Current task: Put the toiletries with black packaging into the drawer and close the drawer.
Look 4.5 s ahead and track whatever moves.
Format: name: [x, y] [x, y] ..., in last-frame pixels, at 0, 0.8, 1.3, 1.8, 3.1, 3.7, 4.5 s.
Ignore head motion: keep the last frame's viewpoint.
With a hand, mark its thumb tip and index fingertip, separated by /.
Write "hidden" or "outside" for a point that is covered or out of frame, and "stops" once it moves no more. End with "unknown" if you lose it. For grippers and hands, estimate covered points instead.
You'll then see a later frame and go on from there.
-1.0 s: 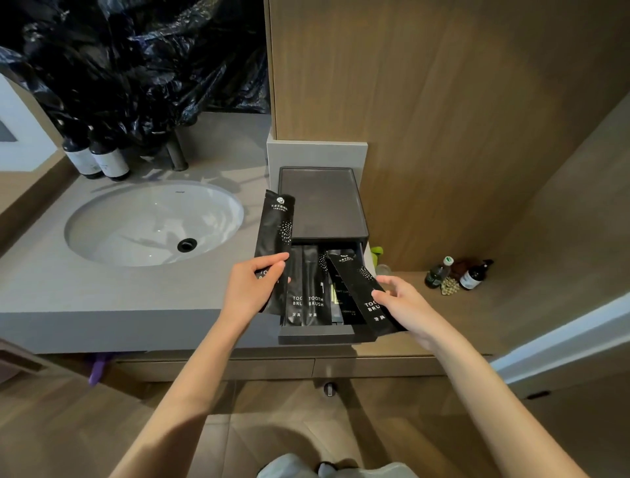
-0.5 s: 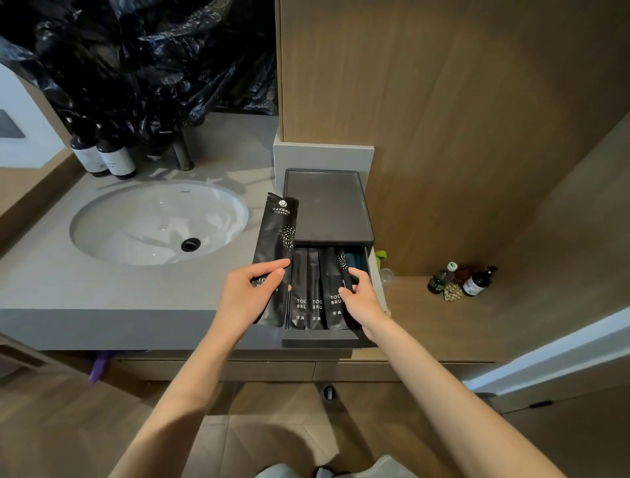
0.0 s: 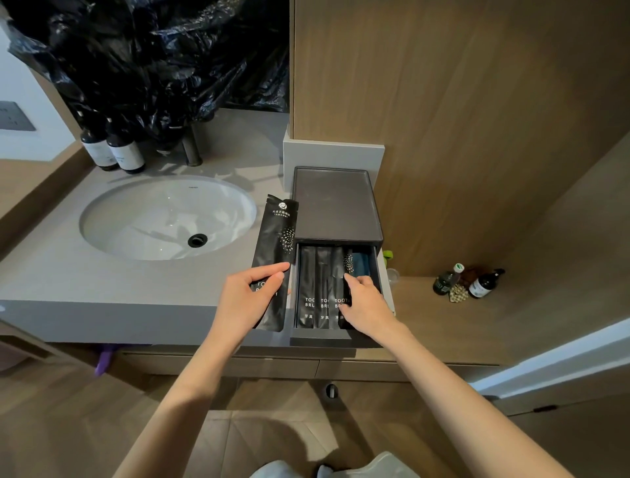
black toothbrush packet: [275, 259] [274, 258] [282, 258] [356, 286] [373, 287] stops
left hand: [282, 275]/[291, 261] [283, 276]/[292, 263] [289, 273]/[300, 264] [349, 298]/[345, 295] [362, 290]/[351, 266] [348, 303]/[346, 264] [328, 321]/[337, 263]
right hand: [340, 302]/[346, 270] [333, 325]/[328, 270] [333, 312]/[330, 261] [365, 263]/[375, 244] [380, 296]/[384, 277] [369, 310]/[367, 273] [356, 325]/[349, 264]

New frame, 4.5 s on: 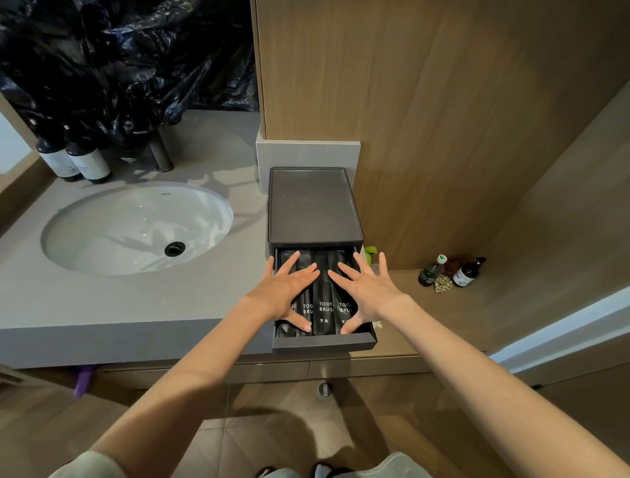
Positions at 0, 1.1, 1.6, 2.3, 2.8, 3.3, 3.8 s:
dark gray organizer drawer: [321, 300] [321, 300] [320, 302] [320, 289] [317, 274] [316, 256] [314, 256]
left hand: [311, 327]/[318, 266] [312, 305]/[309, 265] [292, 349]/[293, 325] [292, 317]/[293, 303] [289, 291]/[282, 234] [283, 251]/[284, 220] [278, 243]/[280, 223]
right hand: [341, 329]/[330, 266] [341, 316]/[340, 267] [351, 349]/[345, 325] [350, 314]/[344, 297] [347, 289]/[343, 241] [352, 244]/[344, 223] [358, 245]/[349, 232]

